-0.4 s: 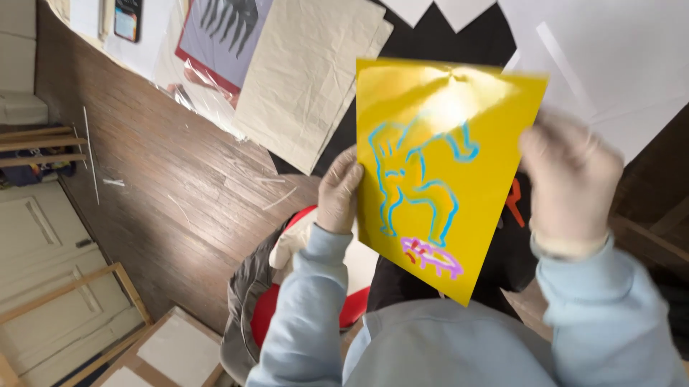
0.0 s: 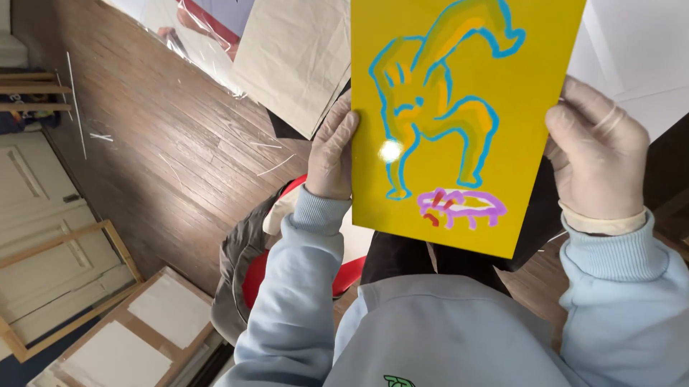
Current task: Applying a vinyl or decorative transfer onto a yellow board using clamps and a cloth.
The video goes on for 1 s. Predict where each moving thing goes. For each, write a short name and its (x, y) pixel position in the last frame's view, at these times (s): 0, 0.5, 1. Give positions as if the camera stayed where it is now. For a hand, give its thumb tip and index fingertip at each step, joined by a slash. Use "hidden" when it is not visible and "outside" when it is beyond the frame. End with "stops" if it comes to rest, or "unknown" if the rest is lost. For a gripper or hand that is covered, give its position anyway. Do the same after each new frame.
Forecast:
yellow board with blue figure drawing: (454, 116) (457, 108) (461, 93)
right hand: (555, 111)/(545, 81) (568, 107)/(561, 76) (552, 156)/(541, 132)

